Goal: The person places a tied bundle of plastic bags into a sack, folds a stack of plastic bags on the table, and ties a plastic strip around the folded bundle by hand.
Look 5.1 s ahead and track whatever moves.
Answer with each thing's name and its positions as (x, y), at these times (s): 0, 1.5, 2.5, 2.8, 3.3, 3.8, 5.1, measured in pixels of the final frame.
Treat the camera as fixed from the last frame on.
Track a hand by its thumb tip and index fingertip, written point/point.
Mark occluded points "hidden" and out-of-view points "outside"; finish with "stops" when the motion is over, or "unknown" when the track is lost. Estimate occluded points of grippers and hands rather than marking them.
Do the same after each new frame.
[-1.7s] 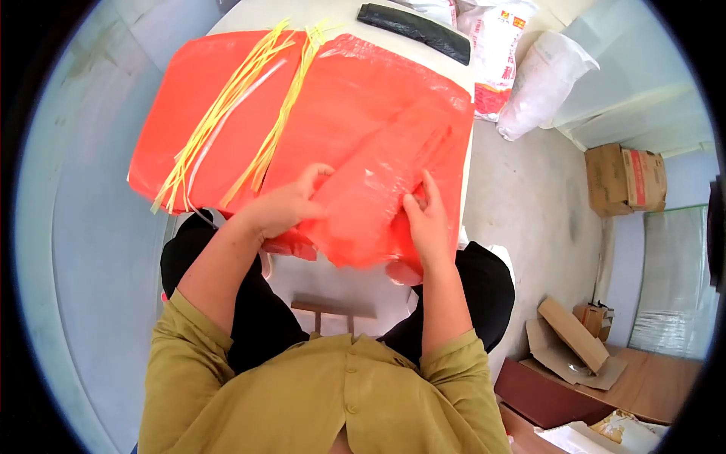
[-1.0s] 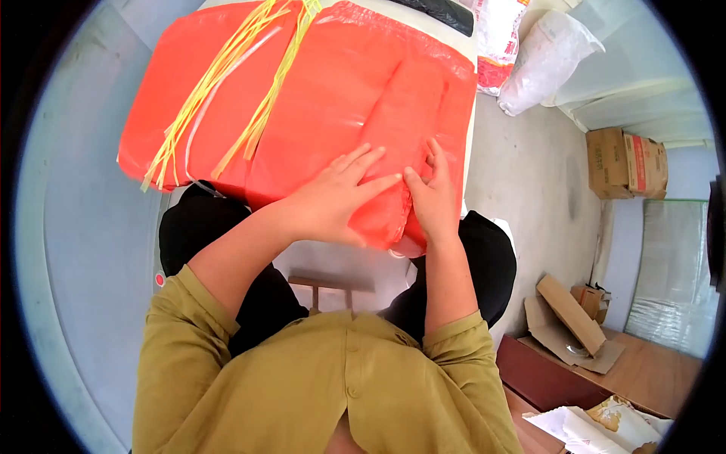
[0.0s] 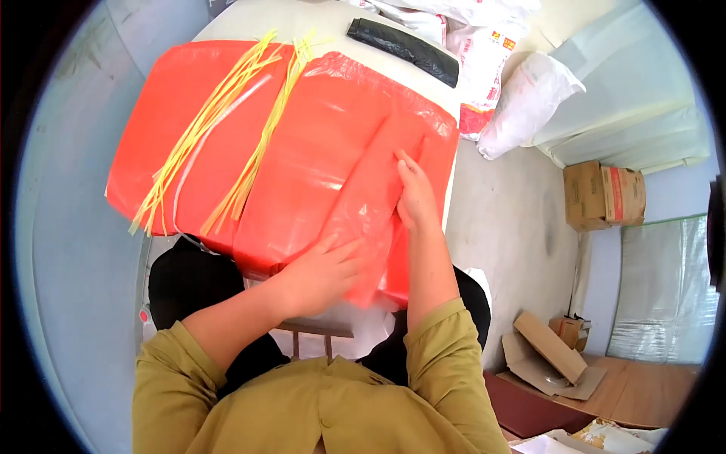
folded bundle of red plastic bags: (370, 204) (361, 200) (333, 193) (337, 194) (369, 190) (356, 202) (349, 203)
yellow plastic strip: hidden hidden hidden (243, 162) (277, 143) (301, 140) (377, 169)
left hand: (339, 299)/(367, 272) (336, 289)/(365, 273) (223, 202)/(217, 194) (212, 206)/(206, 205) (304, 219)/(304, 222) (325, 203)/(336, 203) (294, 182)/(289, 182)
right hand: (402, 161)/(395, 151) (384, 181)/(409, 156) (334, 218)/(338, 192) (339, 218)/(385, 173) (376, 207)/(379, 188) (369, 212)/(366, 201) (396, 196)/(389, 186)

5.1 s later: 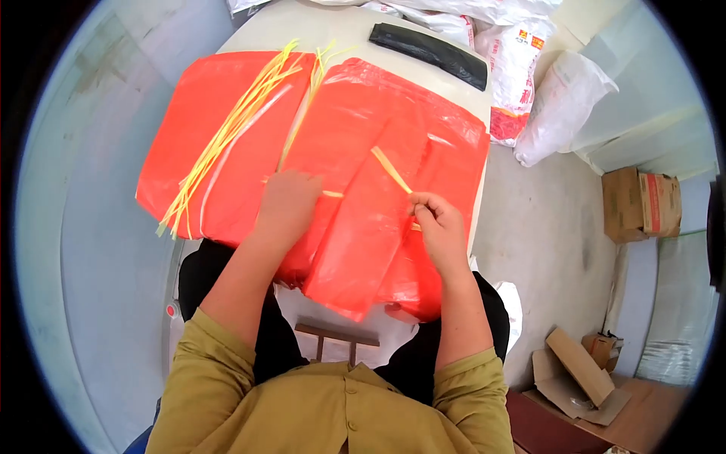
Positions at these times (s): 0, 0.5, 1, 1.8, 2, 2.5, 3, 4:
folded bundle of red plastic bags: (368, 213) (371, 216) (372, 218) (374, 215) (373, 215) (387, 225) stops
yellow plastic strip: (397, 178) (371, 211) (377, 198) (376, 205) (373, 207) (386, 221) (382, 213) (389, 217)
left hand: (314, 191)/(309, 192) (362, 213)/(373, 199) (366, 208)/(361, 206) (361, 202)/(358, 202) (349, 199)/(335, 198) (367, 221)/(345, 229) (373, 210)/(381, 203) (376, 218)/(376, 218)
right hand: (416, 207)/(410, 196) (366, 221)/(362, 211) (383, 216)/(383, 200) (390, 207)/(388, 206) (397, 215)/(404, 218) (399, 210)/(395, 225) (376, 219)/(378, 216) (394, 218)/(391, 208)

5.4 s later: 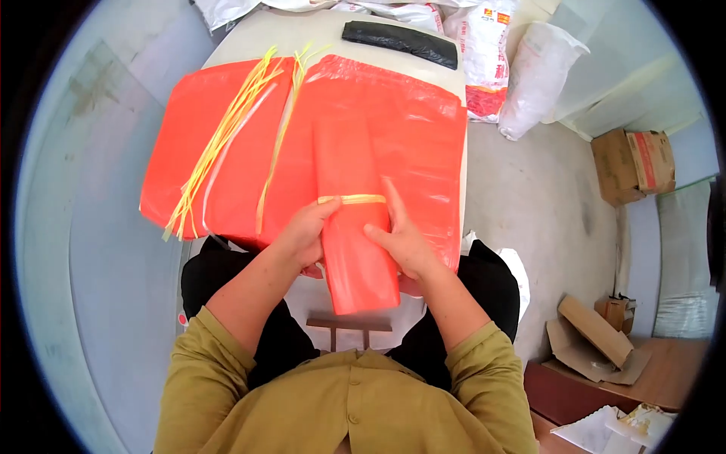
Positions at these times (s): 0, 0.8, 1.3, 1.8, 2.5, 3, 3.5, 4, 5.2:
folded bundle of red plastic bags: (353, 207) (597, 314) (490, 325) (494, 312) (493, 310) (486, 313) (498, 309) (495, 302) (514, 294)
yellow plastic strip: (354, 199) (608, 313) (536, 331) (546, 311) (539, 309) (526, 314) (552, 304) (554, 289) (554, 289)
open white woven sack: (513, 275) (513, 275) (513, 275) (513, 275) (513, 275) (513, 275) (513, 275) (516, 289) (529, 278)
left hand: (341, 196)/(352, 202) (359, 214)/(360, 178) (355, 210)/(362, 179) (358, 211)/(363, 179) (358, 210)/(362, 179) (355, 210)/(362, 179) (359, 212)/(365, 179) (361, 214)/(365, 180) (365, 214)/(364, 180)
right hand: (365, 226)/(382, 184) (573, 326)/(582, 290) (475, 345)/(485, 326) (481, 323)/(493, 309) (464, 325)/(479, 312) (460, 337)/(475, 320) (471, 293)/(484, 283) (491, 283)/(497, 276) (516, 266)/(513, 259)

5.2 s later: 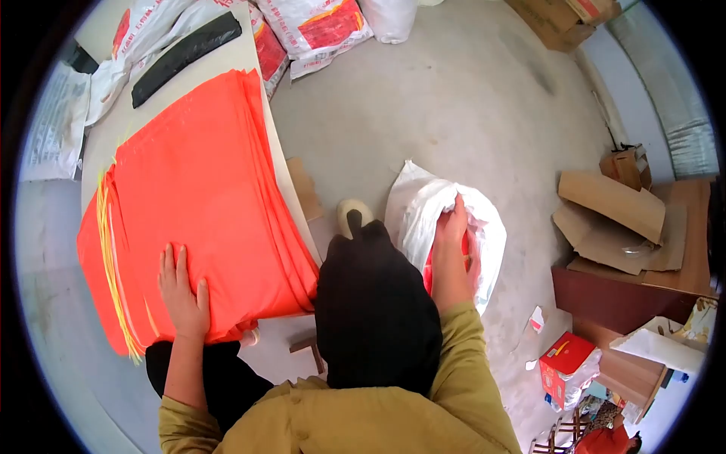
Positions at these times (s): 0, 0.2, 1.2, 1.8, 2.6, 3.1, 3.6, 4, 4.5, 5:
open white woven sack: (445, 233) (446, 234) (386, 226) stops
flat batch of red plastic bags: (204, 204) (204, 204) (204, 204) (204, 204) (204, 204) (204, 204) (192, 215) (189, 220) (190, 216) (192, 223)
left hand: (201, 278)/(181, 248) (201, 277)/(181, 247) (201, 279)/(180, 249) (201, 283)/(177, 252) (165, 278)/(145, 248) (162, 280)/(146, 253) (167, 309)/(157, 284) (190, 322)/(187, 315) (184, 319)/(186, 313) (141, 310)/(143, 293)
right hand: (458, 193)/(450, 184) (455, 186)/(447, 178) (435, 278)/(454, 266) (458, 210)/(465, 187) (192, 255)/(175, 225) (208, 277)/(189, 255) (216, 325)/(210, 320) (188, 312)/(192, 313) (200, 312)/(199, 293) (186, 288)/(188, 290)

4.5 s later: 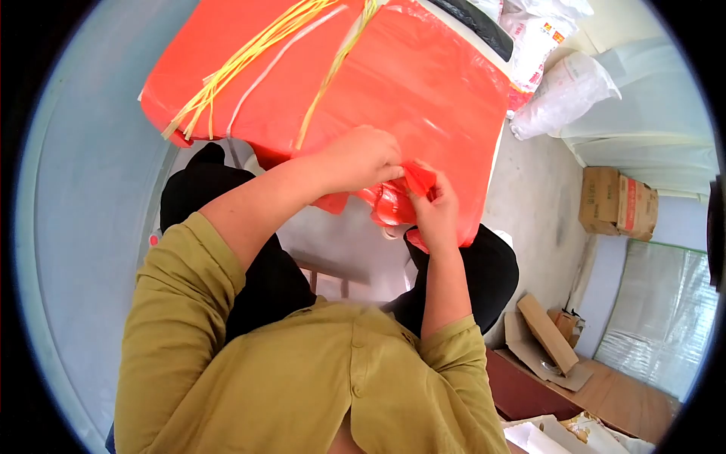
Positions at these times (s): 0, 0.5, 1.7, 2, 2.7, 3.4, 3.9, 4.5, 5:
left hand: (399, 173)/(390, 168) (333, 109)/(327, 98) (390, 135)/(388, 130) (380, 148)/(390, 139) (412, 169)/(405, 159) (410, 146)/(421, 135) (369, 77)/(344, 62) (371, 93)/(346, 84) (353, 135)/(333, 97)
right hand: (412, 183)/(418, 170) (443, 164)/(429, 163) (452, 164)/(442, 168) (447, 168)/(436, 172) (419, 185)/(436, 161) (434, 166)/(440, 150) (475, 166)/(473, 134) (486, 156)/(486, 139) (453, 197)/(457, 181)

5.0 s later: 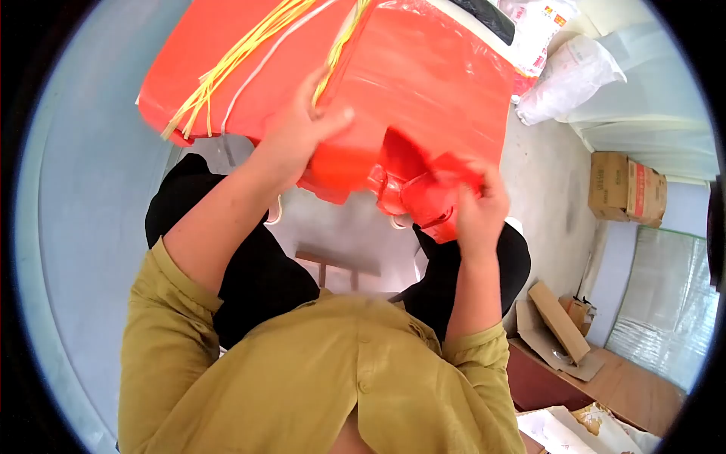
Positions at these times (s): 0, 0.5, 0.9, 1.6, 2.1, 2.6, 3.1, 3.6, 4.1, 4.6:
flat batch of red plastic bags: (411, 96) (410, 112) (420, 107) (433, 106) (435, 104) (426, 109) (427, 105) stops
left hand: (352, 123)/(330, 86) (327, 194)/(340, 143) (402, 143)/(398, 123) (398, 191)/(417, 169) (419, 149)/(421, 152) (394, 192)/(416, 183) (383, 207)/(398, 199) (382, 208)/(397, 201) (397, 194)/(398, 188) (404, 173)/(396, 168)
right hand: (460, 183)/(463, 167) (409, 219)/(410, 209) (411, 220)/(411, 211) (419, 201)/(422, 188) (507, 176)/(507, 172) (456, 256)/(470, 230) (441, 176)/(433, 161) (423, 167)/(422, 148) (438, 171)/(432, 157) (417, 212)/(420, 192)

